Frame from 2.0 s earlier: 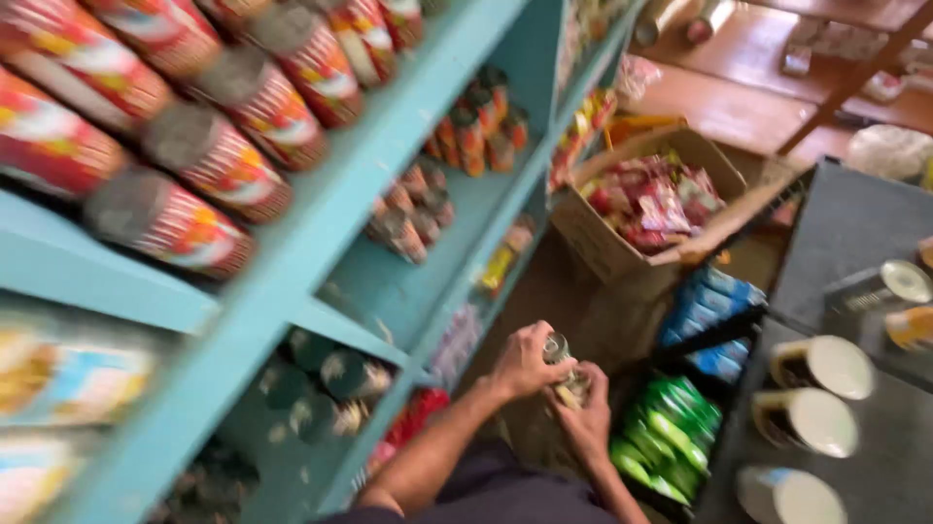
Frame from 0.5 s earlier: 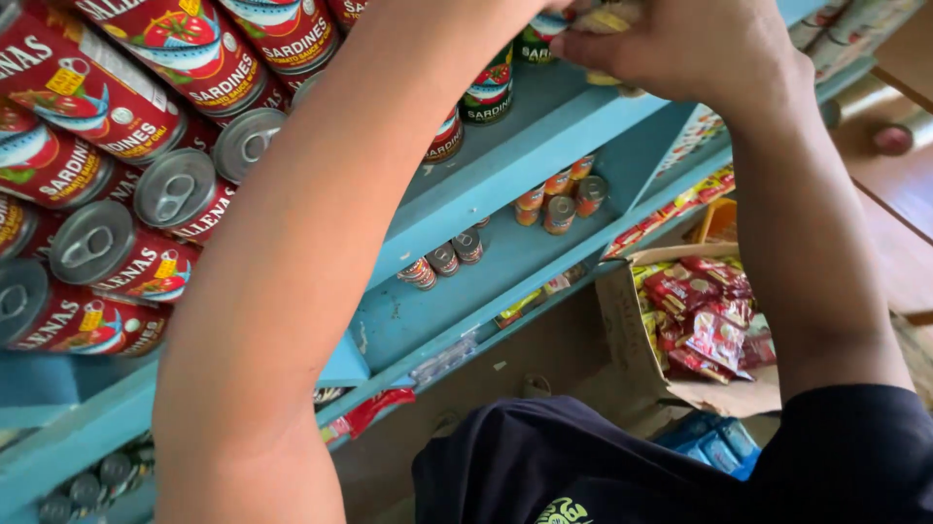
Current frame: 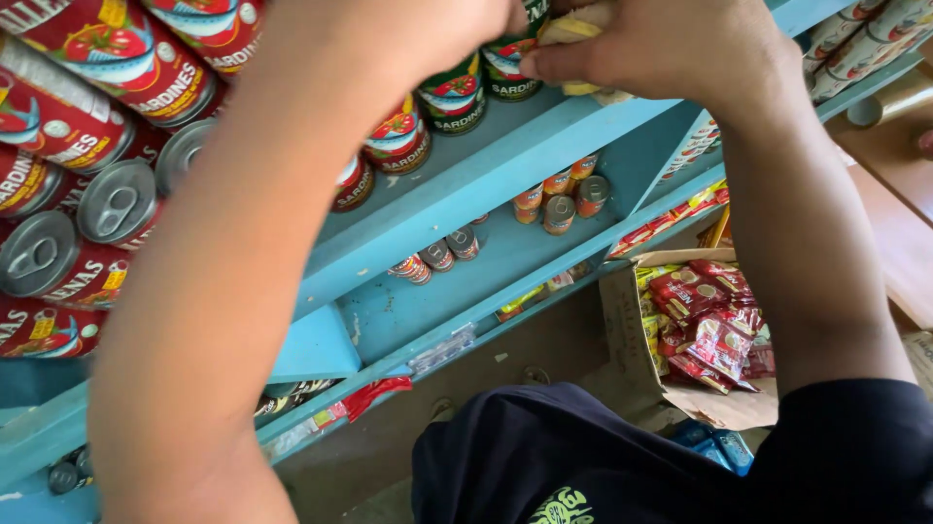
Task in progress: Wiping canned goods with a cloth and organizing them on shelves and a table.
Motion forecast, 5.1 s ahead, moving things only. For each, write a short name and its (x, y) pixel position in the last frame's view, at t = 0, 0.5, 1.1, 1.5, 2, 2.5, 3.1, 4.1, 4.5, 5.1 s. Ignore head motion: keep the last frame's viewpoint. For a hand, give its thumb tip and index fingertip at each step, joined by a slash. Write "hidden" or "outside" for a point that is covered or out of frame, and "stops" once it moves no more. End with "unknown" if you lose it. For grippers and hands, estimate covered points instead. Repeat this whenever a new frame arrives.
yellowish-beige cloth: (580, 36) (564, 192) (542, 398) outside outside outside outside outside outside (728, 8)
green sardine can: (513, 58) (850, 112) stops

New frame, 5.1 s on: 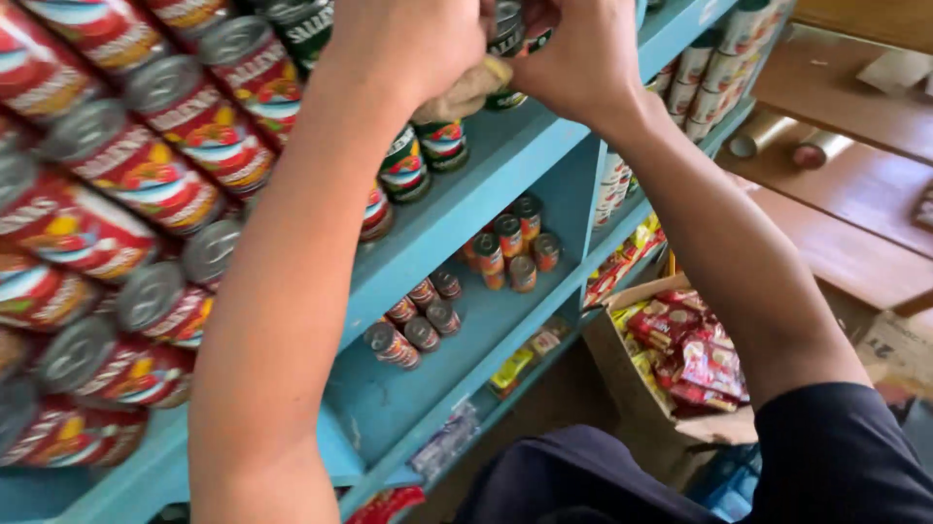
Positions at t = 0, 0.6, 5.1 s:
yellowish-beige cloth: (464, 90) (454, 159) hidden
green sardine can: (506, 55) (473, 95) hidden
left hand: (471, 26)/(463, 20) (445, 76)/(436, 86) unknown
right hand: (491, 50)/(502, 9) (481, 150)/(460, 77) outside

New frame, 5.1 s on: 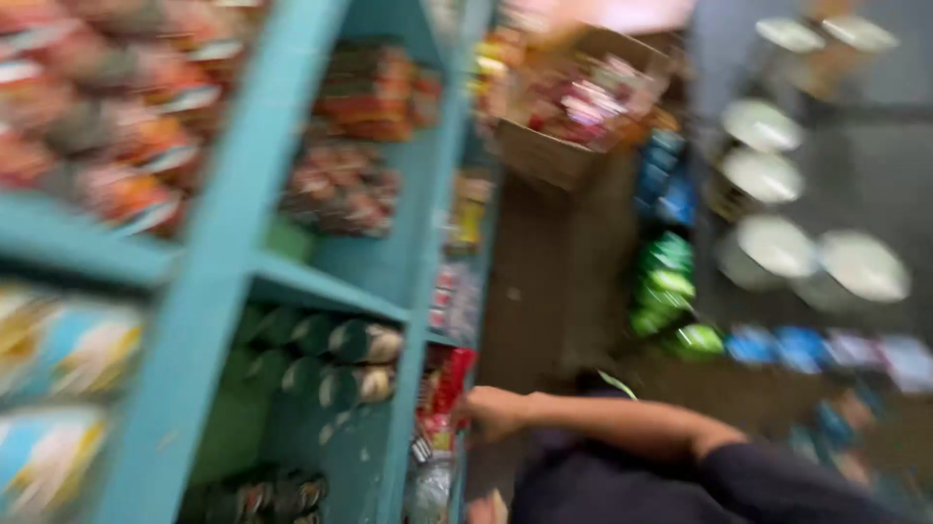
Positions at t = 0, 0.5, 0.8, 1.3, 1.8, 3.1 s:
yellowish-beige cloth: hidden (466, 440) (475, 456) (554, 287) (573, 198) (692, 231)
brown and yellow chocolate can: (754, 182) (754, 182) (754, 182) (754, 182) (687, 187) outside
right hand: (462, 441)/(460, 431) (628, 435)/(634, 429) (638, 431)/(647, 417) (757, 253)/(767, 250) (618, 235)/(625, 189) (715, 321)/(737, 264)

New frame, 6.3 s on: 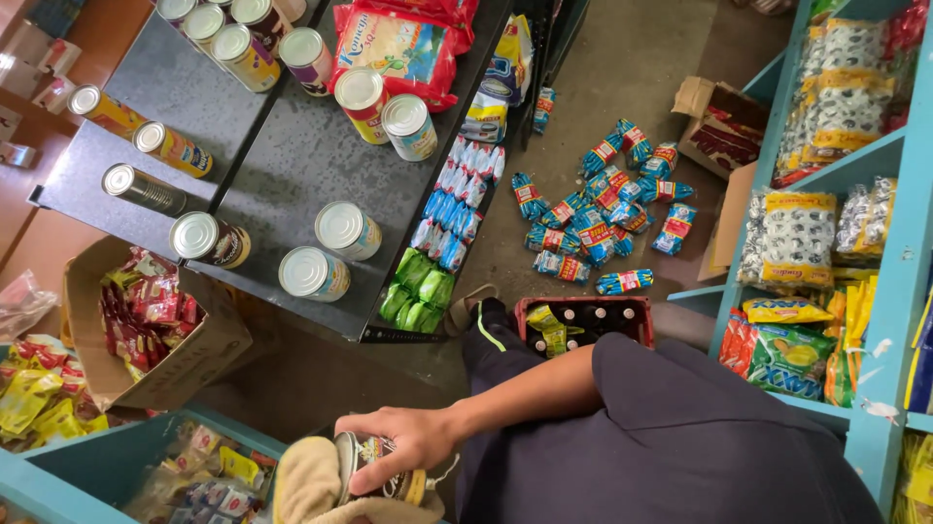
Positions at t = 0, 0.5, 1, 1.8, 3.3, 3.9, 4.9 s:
yellowish-beige cloth: hidden hidden outside outside (374, 451) (379, 473) (340, 435)
brown and yellow chocolate can: (379, 469) (394, 476) (395, 480) (390, 497) (418, 409) (379, 415) (363, 399)
right hand: (363, 485)/(356, 462) (380, 494)/(372, 474) (388, 498)/(376, 478) (395, 523)/(358, 500) (422, 422)/(401, 441) (362, 419)/(362, 432) (370, 411)/(351, 411)

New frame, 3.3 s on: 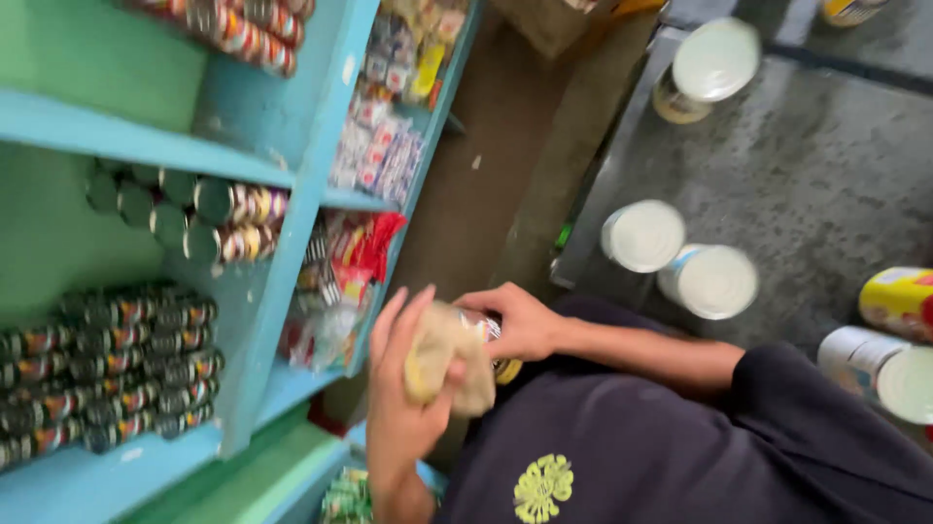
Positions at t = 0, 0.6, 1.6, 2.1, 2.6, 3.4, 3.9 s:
yellowish-beige cloth: (446, 358) (422, 301) (463, 289) (442, 330) (473, 363) (428, 292) (376, 333)
brown and yellow chocolate can: (488, 344) (483, 300) (502, 297) (483, 320) (511, 348) (457, 300) (429, 308)
left hand: (468, 366)/(431, 298) (476, 321)/(463, 306) (491, 316)/(457, 246) (444, 300)/(444, 303) (476, 385)/(488, 321) (405, 296)/(440, 282) (420, 356)/(373, 284)
right hand: (474, 356)/(454, 318) (479, 283)/(463, 274) (488, 295)/(487, 258) (463, 335)/(464, 294) (501, 341)/(484, 310) (439, 339)/(435, 271) (427, 319)/(427, 276)

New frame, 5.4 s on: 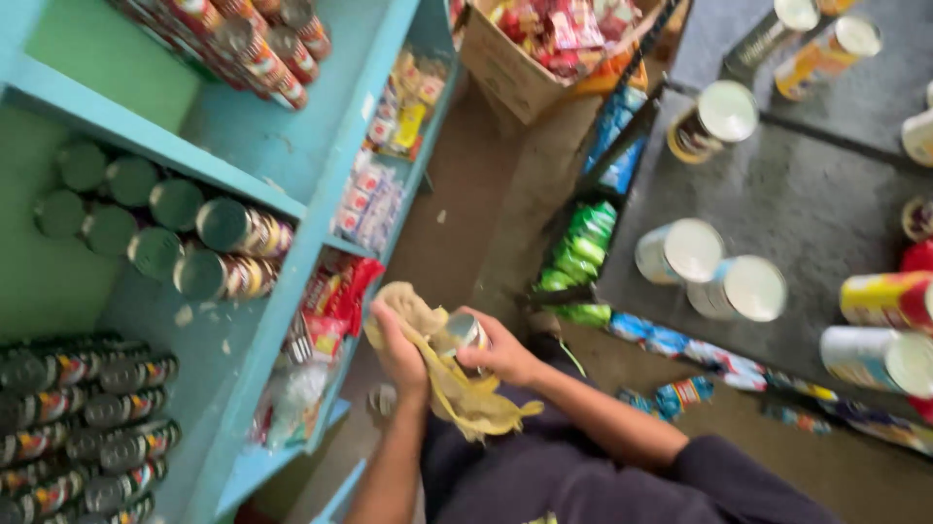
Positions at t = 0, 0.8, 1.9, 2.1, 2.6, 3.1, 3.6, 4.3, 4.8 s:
yellowish-beige cloth: (445, 367) (456, 364) (478, 402) (461, 388) (486, 404) (464, 446) (467, 413) (418, 375) (418, 402)
brown and yellow chocolate can: (462, 344) (465, 330) (467, 354) (461, 345) (473, 350) (465, 342) (474, 349) (480, 341) (472, 327)
left hand: (376, 302)/(389, 295) (501, 394)/(457, 350) (439, 398)/(459, 354) (491, 400)/(478, 368) (451, 386)/(472, 361) (481, 428)/(465, 412) (410, 365)/(418, 359) (429, 382)/(438, 361) (437, 408)/(438, 412)
right hand: (457, 363)/(448, 328) (462, 328)/(452, 320) (464, 383)/(452, 336) (460, 359)/(452, 329) (473, 367)/(458, 325) (476, 344)/(454, 320) (492, 338)/(464, 316) (494, 330)/(479, 317) (478, 313)/(467, 304)

